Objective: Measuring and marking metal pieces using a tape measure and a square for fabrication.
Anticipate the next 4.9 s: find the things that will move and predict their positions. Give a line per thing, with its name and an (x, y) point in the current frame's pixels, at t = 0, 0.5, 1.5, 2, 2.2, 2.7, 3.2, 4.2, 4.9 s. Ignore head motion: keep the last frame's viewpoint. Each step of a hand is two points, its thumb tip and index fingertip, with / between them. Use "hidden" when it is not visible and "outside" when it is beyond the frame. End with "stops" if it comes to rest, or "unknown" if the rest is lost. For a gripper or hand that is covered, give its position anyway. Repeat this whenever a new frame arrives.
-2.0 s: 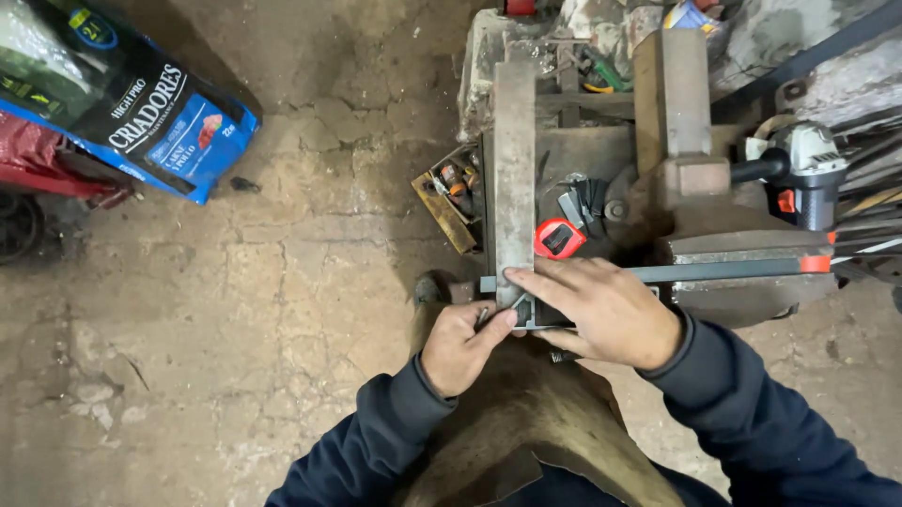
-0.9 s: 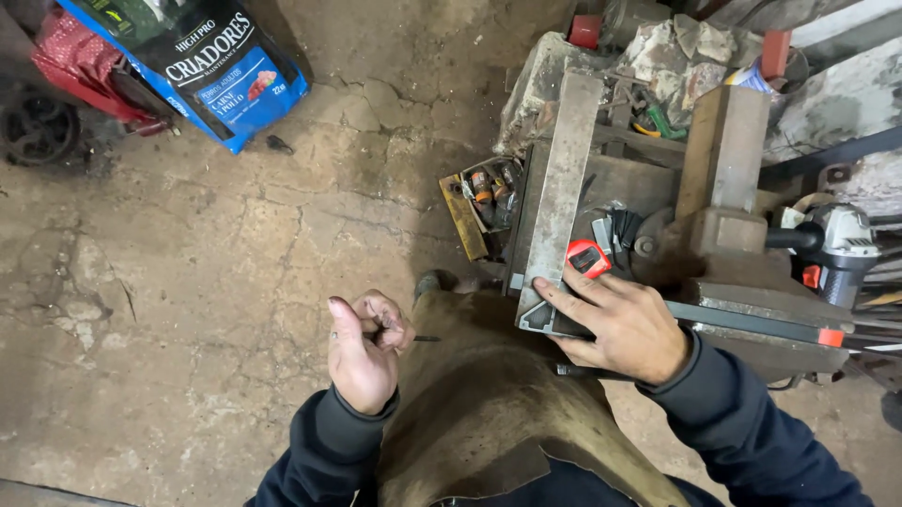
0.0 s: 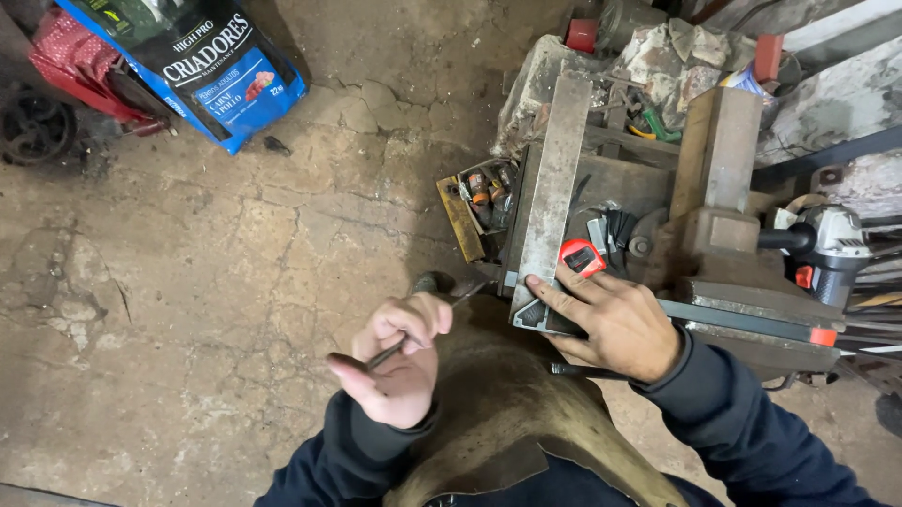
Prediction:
metal try square: (550, 214) (551, 213) (549, 213) (548, 213) (548, 214) (561, 213) (470, 244) (571, 189) (571, 189)
thin metal scriber: (426, 324) (453, 323) (480, 319) (473, 327) (474, 330) (465, 352) (439, 316) (410, 275) (437, 245)
left hand: (317, 362)/(413, 346) (375, 352)/(461, 336) (430, 341)/(483, 354) (458, 316)/(479, 354) (459, 323)/(480, 359) (491, 341)/(486, 351) (421, 319)/(431, 317) (439, 193)/(437, 212) (436, 253)/(432, 273)
right hand: (552, 340)/(530, 279) (553, 338)/(531, 277) (553, 338)/(529, 276) (552, 336)/(528, 275) (553, 338)/(527, 273) (552, 347)/(538, 295) (553, 378)/(574, 371) (587, 327)/(609, 340) (589, 327)/(612, 342)

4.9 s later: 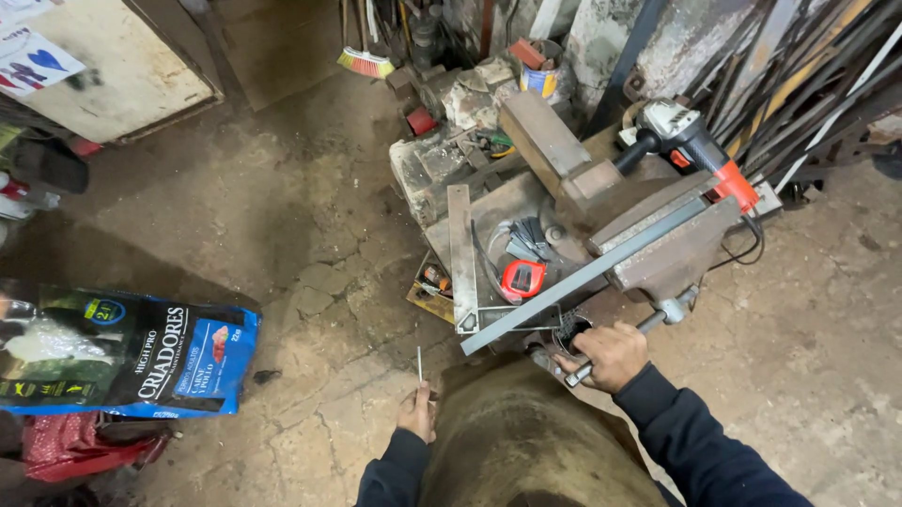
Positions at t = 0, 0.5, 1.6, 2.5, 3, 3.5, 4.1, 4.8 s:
thin metal scriber: (420, 375) (466, 308) (486, 293) stops
left hand: (424, 381)/(435, 399) (463, 337)/(460, 309) (489, 359)/(469, 332) (488, 360)/(469, 336) (486, 359)/(469, 336) (492, 339)/(472, 302) (504, 346)/(490, 314) (507, 349)/(488, 315)

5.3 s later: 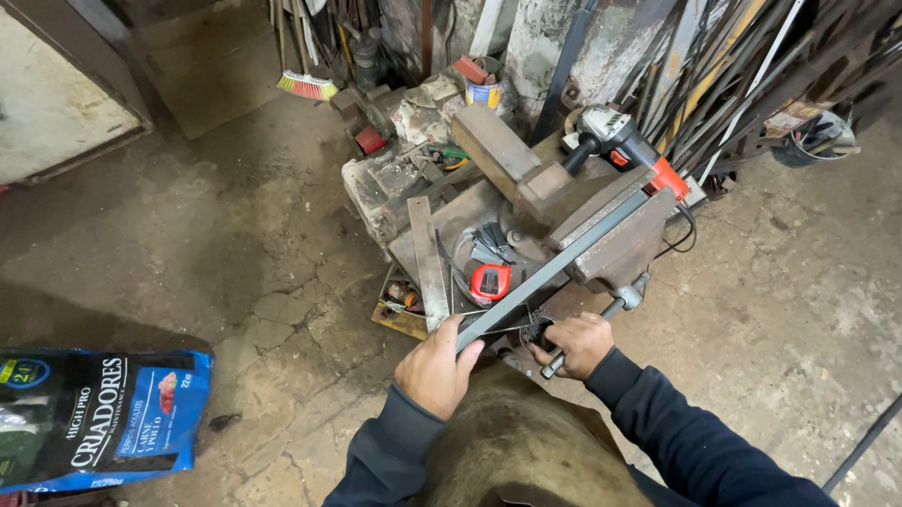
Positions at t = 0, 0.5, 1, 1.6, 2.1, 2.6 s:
left hand: (478, 344)/(456, 315) (478, 345)/(457, 316) (478, 345)/(457, 316) (478, 347)/(456, 316) (508, 345)/(479, 315) (527, 302)/(494, 309)
right hand: (534, 345)/(557, 346) (534, 346)/(557, 346) (534, 345)/(557, 346) (531, 363)/(550, 341) (525, 405)/(533, 366) (531, 371)/(533, 353)

